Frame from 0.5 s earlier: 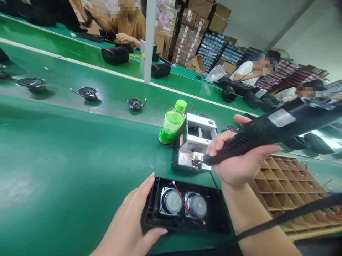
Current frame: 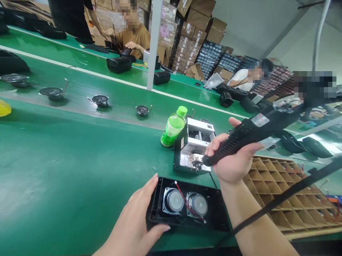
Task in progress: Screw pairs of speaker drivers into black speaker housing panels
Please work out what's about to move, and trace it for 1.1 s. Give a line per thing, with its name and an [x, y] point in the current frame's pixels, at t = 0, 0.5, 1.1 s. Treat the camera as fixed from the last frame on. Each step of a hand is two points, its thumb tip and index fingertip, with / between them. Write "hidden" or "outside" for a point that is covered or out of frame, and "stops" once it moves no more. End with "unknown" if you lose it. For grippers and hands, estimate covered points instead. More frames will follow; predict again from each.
black electric screwdriver: [251, 130] [232, 165] [207, 210]
black housing panel with two drivers: [188, 205] [184, 204] [177, 201]
left hand: [158, 215]/[156, 179] [166, 227]/[159, 175] [174, 233]/[162, 177]

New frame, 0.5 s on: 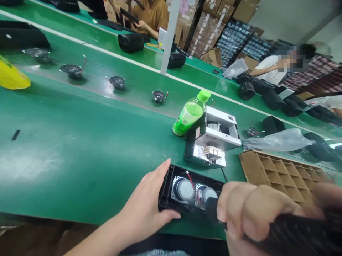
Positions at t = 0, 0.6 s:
black electric screwdriver: [269, 161] [229, 207]
black housing panel with two drivers: [193, 193] [187, 190]
left hand: [172, 211]/[169, 162] [180, 219]/[173, 164]

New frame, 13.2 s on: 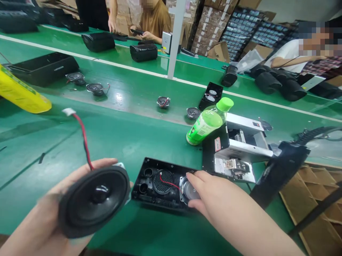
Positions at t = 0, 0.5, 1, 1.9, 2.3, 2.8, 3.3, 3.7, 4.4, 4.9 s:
black electric screwdriver: [278, 174] [278, 174] [278, 174] [278, 174] [278, 174] [278, 174] [278, 174] [277, 175] hidden outside
black speaker housing panel: [172, 187] [172, 186] [170, 187] [176, 188] [176, 187] [176, 187] [174, 184] [177, 183] [190, 206] [186, 206]
round speaker driver with red wire: [191, 190] [191, 186] [190, 186] [188, 185] [188, 187] [188, 186] [189, 185] [189, 185] [204, 199] [204, 201]
right hand: [194, 200]/[185, 180] [193, 196]/[186, 177] [177, 178]/[182, 185] [196, 195]/[190, 188] [195, 196]/[190, 186] [189, 196]/[188, 185] [325, 187]/[320, 171] [264, 175]/[261, 158] unknown

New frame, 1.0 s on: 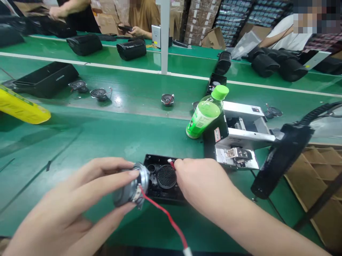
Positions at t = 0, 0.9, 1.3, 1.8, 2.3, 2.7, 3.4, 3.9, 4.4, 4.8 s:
black electric screwdriver: [281, 161] [281, 161] [281, 161] [281, 161] [281, 161] [280, 159] hidden hidden outside outside
black speaker housing panel: [174, 181] [180, 181] [179, 181] [179, 180] [178, 178] [180, 177] [194, 197] [192, 197] stops
round speaker driver with red wire: [193, 178] [192, 178] [192, 179] [191, 178] [192, 177] [192, 177] [209, 190] [209, 191] stops
right hand: [180, 172]/[185, 178] [200, 186]/[193, 180] [199, 187]/[193, 178] [193, 188]/[191, 177] [330, 166]/[325, 150] [266, 160]/[263, 143] unknown

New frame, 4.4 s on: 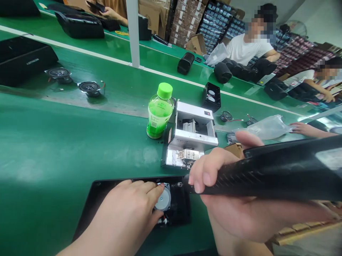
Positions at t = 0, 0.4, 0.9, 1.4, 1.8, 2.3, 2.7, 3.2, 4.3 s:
black electric screwdriver: [278, 172] [245, 169] [233, 167] [235, 173] [225, 182] [280, 183] [276, 139] [303, 173] [307, 156]

